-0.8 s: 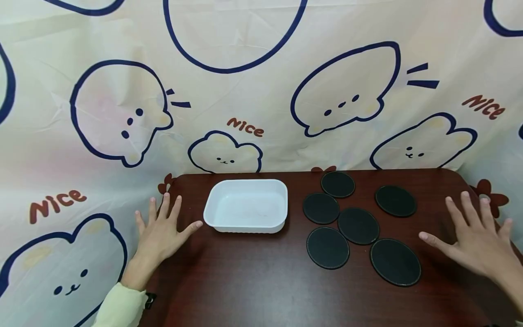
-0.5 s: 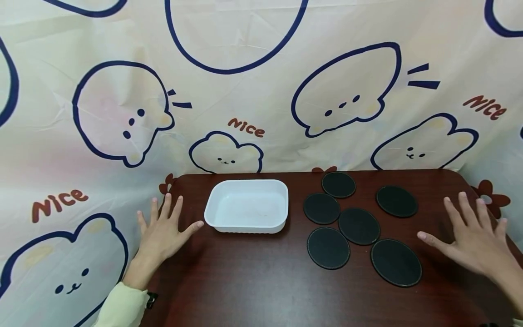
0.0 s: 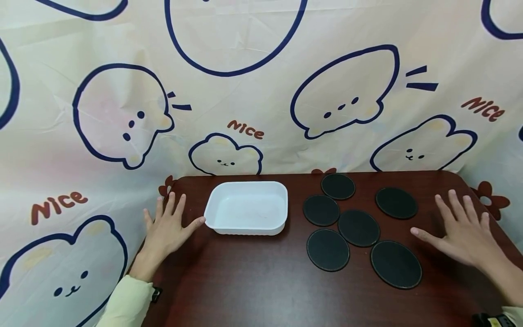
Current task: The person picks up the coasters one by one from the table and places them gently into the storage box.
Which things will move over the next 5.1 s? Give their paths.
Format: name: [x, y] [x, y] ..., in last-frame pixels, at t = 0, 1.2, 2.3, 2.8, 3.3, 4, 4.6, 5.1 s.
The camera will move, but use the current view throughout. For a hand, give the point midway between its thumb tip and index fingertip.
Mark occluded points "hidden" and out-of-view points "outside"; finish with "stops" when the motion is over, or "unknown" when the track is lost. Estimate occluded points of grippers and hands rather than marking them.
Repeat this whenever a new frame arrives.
left hand: [188, 206] [196, 202] [202, 208] [207, 215] stops
right hand: [422, 210] [408, 195] [394, 195] [396, 195] [405, 195] [409, 194] unknown

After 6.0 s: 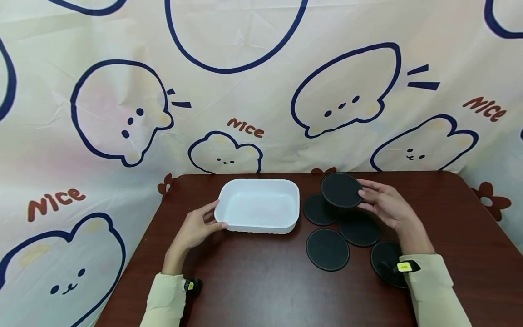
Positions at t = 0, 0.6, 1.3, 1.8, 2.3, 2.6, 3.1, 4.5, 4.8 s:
round black coaster: [342, 190] [311, 192] [285, 197] [280, 199] [278, 204] [278, 206] [281, 206] [273, 211] [273, 211]
right hand: [353, 184] [321, 185] [294, 189] [289, 191] [285, 192] [284, 194] [282, 195] [355, 203] [378, 211]

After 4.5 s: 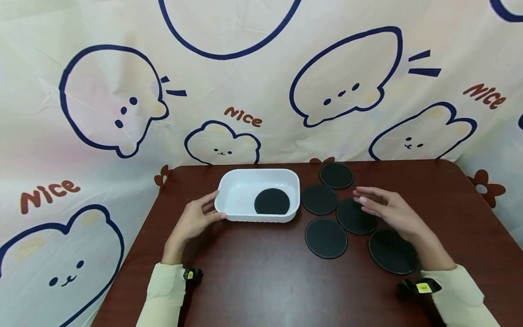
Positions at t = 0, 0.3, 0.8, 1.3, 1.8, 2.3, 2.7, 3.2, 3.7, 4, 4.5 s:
round black coaster: [394, 252] [394, 252] [394, 252] [394, 252] [394, 252] [397, 244] [400, 239] [395, 221] [373, 194] [366, 184] [362, 174]
right hand: [354, 194] [377, 200] [389, 215] [387, 236] [383, 244] [389, 231] [397, 224] [403, 209] [384, 187] [377, 180] [375, 172]

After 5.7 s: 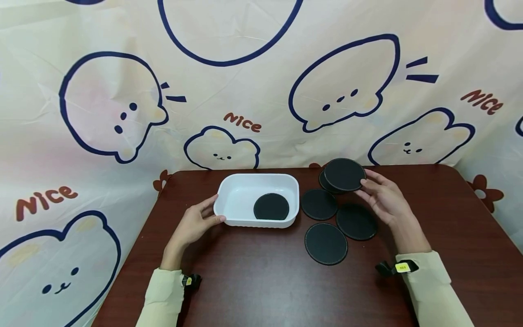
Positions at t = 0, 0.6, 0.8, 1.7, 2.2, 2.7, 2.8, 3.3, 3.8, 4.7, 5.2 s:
round black coaster: [345, 174] [330, 175] [325, 176] [296, 180] [286, 182] [279, 187] [279, 189] [275, 192] [272, 196] [274, 206] [274, 206]
right hand: [356, 173] [341, 174] [335, 174] [308, 176] [298, 179] [291, 181] [290, 181] [283, 182] [278, 184] [285, 182] [314, 184]

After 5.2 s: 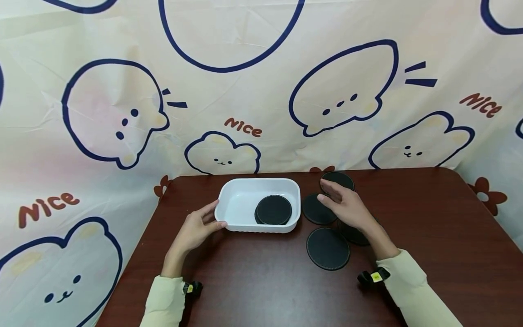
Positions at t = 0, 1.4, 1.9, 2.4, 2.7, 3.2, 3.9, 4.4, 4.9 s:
round black coaster: [357, 229] [357, 229] [357, 229] [360, 222] [360, 220] [361, 221] [361, 216] [363, 211] [365, 208]
right hand: [315, 188] [360, 210] [357, 221] [358, 217] [360, 214] [363, 210] [367, 205] [372, 202] [374, 199]

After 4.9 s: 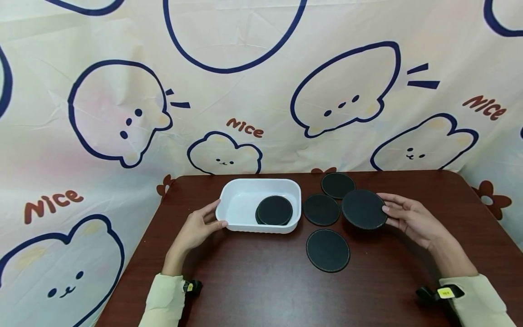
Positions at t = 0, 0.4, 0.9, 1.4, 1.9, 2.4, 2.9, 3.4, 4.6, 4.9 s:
round black coaster: [364, 209] [363, 206] [348, 199] [330, 195] [312, 193] [295, 193] [283, 195] [275, 201] [278, 210] [278, 210]
right hand: [375, 201] [374, 198] [357, 191] [340, 187] [324, 184] [307, 184] [293, 186] [280, 190] [305, 192] [318, 198]

